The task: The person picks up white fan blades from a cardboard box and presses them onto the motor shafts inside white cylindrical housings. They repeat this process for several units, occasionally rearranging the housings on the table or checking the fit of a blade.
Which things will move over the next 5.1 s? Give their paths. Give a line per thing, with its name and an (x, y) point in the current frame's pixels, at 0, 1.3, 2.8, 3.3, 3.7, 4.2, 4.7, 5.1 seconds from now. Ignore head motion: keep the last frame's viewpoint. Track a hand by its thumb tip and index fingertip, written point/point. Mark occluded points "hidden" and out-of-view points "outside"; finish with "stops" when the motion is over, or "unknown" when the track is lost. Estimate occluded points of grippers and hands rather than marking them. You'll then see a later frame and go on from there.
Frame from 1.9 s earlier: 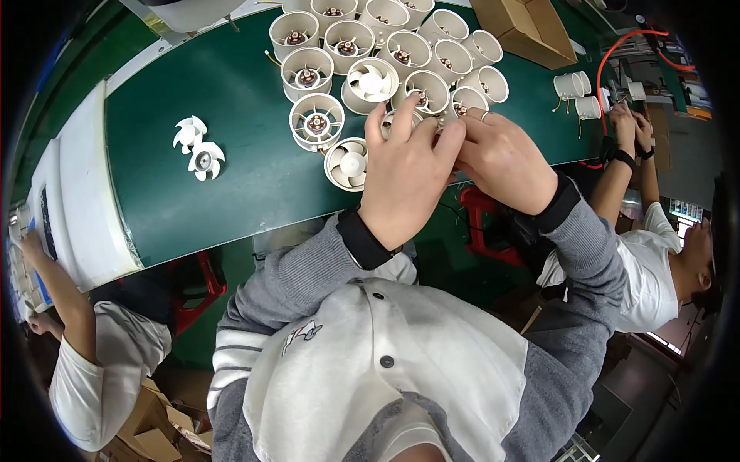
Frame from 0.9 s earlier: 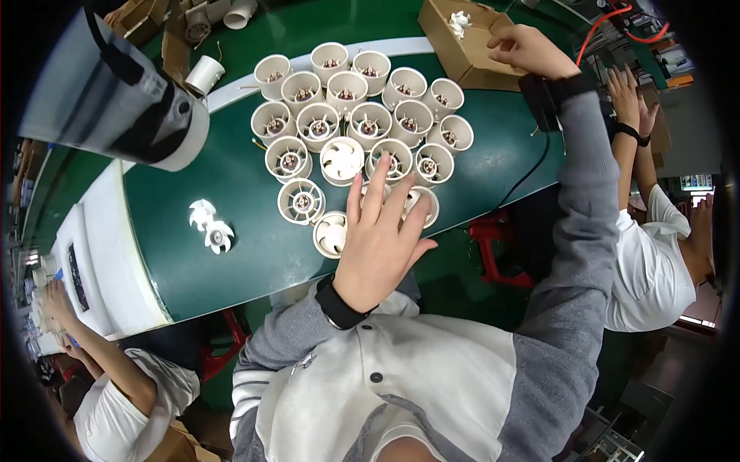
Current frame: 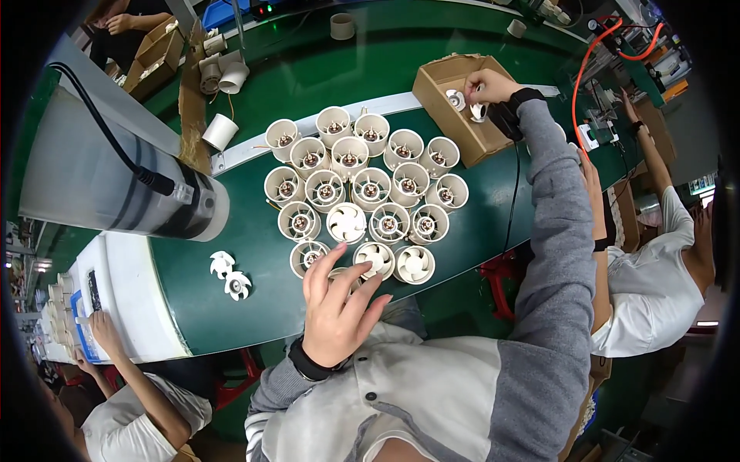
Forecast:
white fan blade: hidden (232, 327) (221, 344) hidden hidden hidden (311, 264) (304, 266)
white fan blade: (478, 106) (260, 308) (253, 331) (310, 225) (302, 219) (304, 221) (300, 225) (298, 239)
left hand: (381, 301)/(379, 278) (241, 325)/(228, 311) (221, 350)/(204, 344) (308, 289)/(296, 293) (319, 261)/(323, 257) (322, 263)/(325, 262) (306, 285)/(299, 280) (258, 280)/(237, 252)
right hand: (471, 105)/(463, 96) (279, 312)/(254, 300) (262, 340)/(253, 319) (337, 232)/(321, 208) (317, 217)/(298, 208) (319, 217)/(308, 210) (316, 223)/(306, 215) (353, 374)/(336, 371)

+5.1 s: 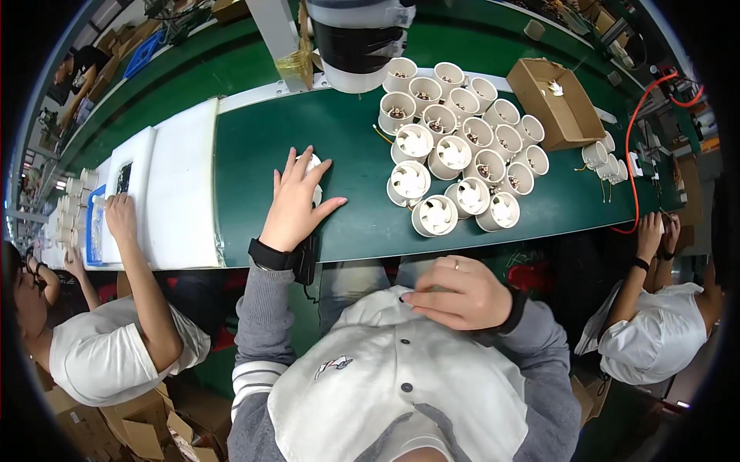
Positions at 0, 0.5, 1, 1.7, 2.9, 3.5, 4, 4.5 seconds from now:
white fan blade: (312, 163) (312, 163) (312, 163) (312, 163) (338, 220) (469, 243) (479, 127) (441, 128)
white fan blade: (316, 195) (316, 195) (316, 195) (316, 195) (310, 220) (378, 225) (391, 157) hidden
left hand: (334, 200)/(322, 165) (321, 219)/(322, 196) (320, 214)/(319, 187) (318, 232)/(292, 202) (296, 225)/(303, 217) (371, 248)/(362, 203) (373, 179)/(379, 163) (327, 85)/(328, 66)
right hand: (424, 308)/(411, 298) (459, 241)/(465, 232) (456, 236)/(464, 230) (385, 291)/(382, 285) (351, 236)/(346, 212) (493, 251)/(456, 207) (492, 138)/(485, 115) (450, 132)/(443, 119)

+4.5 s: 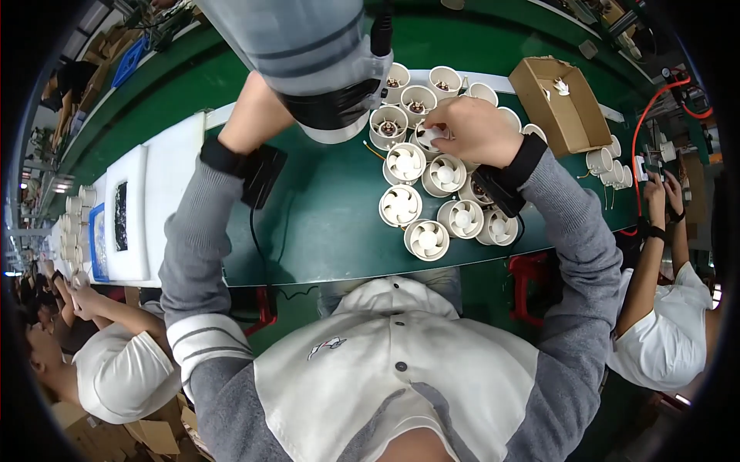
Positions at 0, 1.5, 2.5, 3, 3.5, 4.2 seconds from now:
white fan blade: hidden hidden (540, 93) (361, 240) (289, 228) (301, 232)
white fan blade: hidden hidden hidden (388, 279) (311, 220) (329, 232)
left hand: (308, 97)/(307, 78) (281, 146)/(278, 133) (349, 253)/(349, 240) (363, 274)/(345, 245) (289, 243)/(282, 227) (289, 238)/(290, 233)
right hand: (440, 140)/(434, 126) (558, 98)/(564, 89) (550, 102)/(546, 91) (387, 272)/(379, 258) (323, 224)/(309, 206) (344, 229)/(339, 217)

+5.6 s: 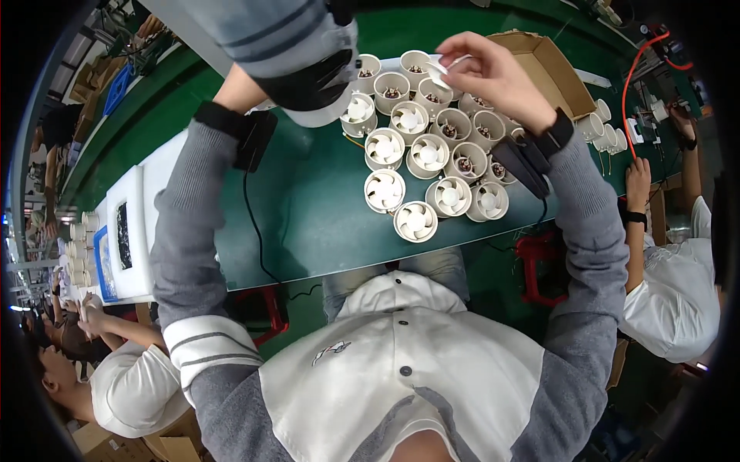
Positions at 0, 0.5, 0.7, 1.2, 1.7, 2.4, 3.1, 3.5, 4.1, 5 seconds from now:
white fan blade: (330, 127) (372, 69) (369, 68) stops
white fan blade: (438, 75) (392, 92) (389, 94) (391, 91) stops
left hand: (305, 62)/(307, 43) (361, 73)/(373, 61) (357, 75)/(367, 64) (360, 81)/(362, 74) (207, 172)/(227, 171) (434, 447)/outside (343, 235)/(347, 242) (369, 238)/(360, 246) (369, 238)/(361, 245) (375, 228)/(360, 244)
right hand: (447, 84)/(438, 56) (397, 98)/(386, 86) (397, 99)/(388, 91) (384, 85)/(386, 87) (467, 237)/(468, 229) (418, 259)/(422, 257) (414, 263)/(420, 260) (413, 261)/(420, 256) (411, 261)/(420, 257) (549, 97)/(544, 80)

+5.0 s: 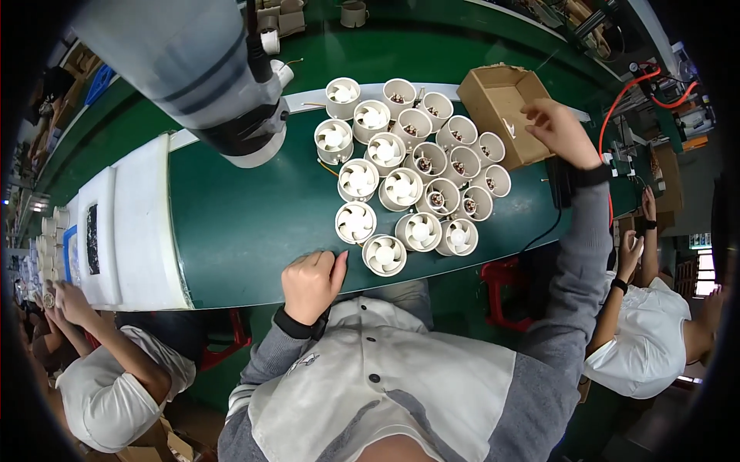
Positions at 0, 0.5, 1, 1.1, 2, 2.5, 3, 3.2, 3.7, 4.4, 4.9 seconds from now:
white fan blade: (510, 127) (518, 103) (527, 131) (509, 129) (396, 91) (403, 88) stops
shallow cardboard box: (506, 113) (506, 113) (506, 113) (506, 113) (506, 113) (506, 113) (537, 104) (585, 90) (439, 338) (58, 156) outside
right hand: (530, 134)/(527, 117) (516, 121)/(516, 102) (545, 135)/(517, 116) (523, 134)/(500, 115) (405, 92)/(397, 86) (479, 95)/(472, 83) (545, 160)/(553, 148) (578, 176)/(589, 166) (530, 397)/(542, 373) (312, 318)/(293, 286) (345, 296)/(340, 290)

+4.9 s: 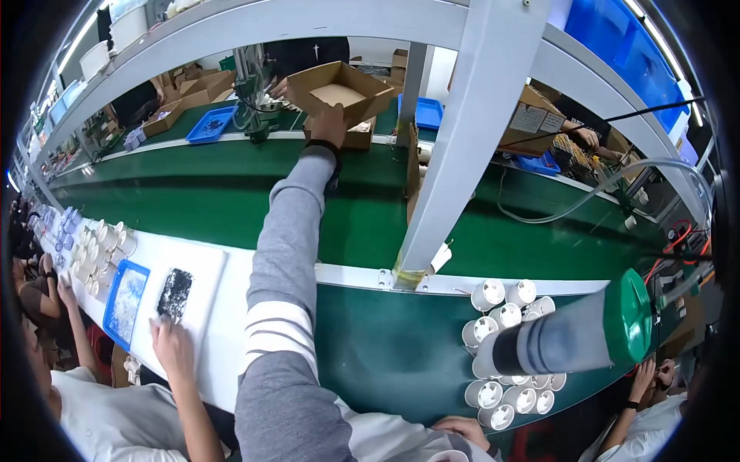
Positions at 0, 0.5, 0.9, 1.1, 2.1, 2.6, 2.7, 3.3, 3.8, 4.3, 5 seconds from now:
shallow cardboard box: (340, 92) (365, 88) (365, 88) (365, 88) hidden hidden hidden hidden hidden hidden hidden
cardboard box of fan blades: (350, 133) (340, 125) (342, 122) (334, 118) (366, 382) (378, 381) stops
white fan blade: hidden hidden hidden hidden hidden hidden hidden hidden outside (541, 399) hidden
white fan blade: hidden hidden hidden hidden hidden hidden hidden hidden (480, 445) (568, 383) hidden
left hand: (352, 126)/(339, 111) (369, 154)/(358, 126) (368, 123)/(356, 121) (359, 106)/(346, 108) (402, 438)/(389, 440) (373, 384)/(378, 379) (369, 376)/(373, 372) (350, 366)/(359, 362) outside/(386, 456) (522, 413)/(539, 403) (533, 364)/(535, 361)
right hand: (435, 437)/(431, 432) (439, 438)/(433, 432) (443, 438)/(436, 431) (441, 438)/(437, 431) (440, 441)/(437, 434) (403, 397)/(402, 392) (397, 383)/(396, 377) (387, 394)/(387, 376) (487, 447)/(470, 430) (571, 391)/(576, 373) (548, 371)/(547, 363)

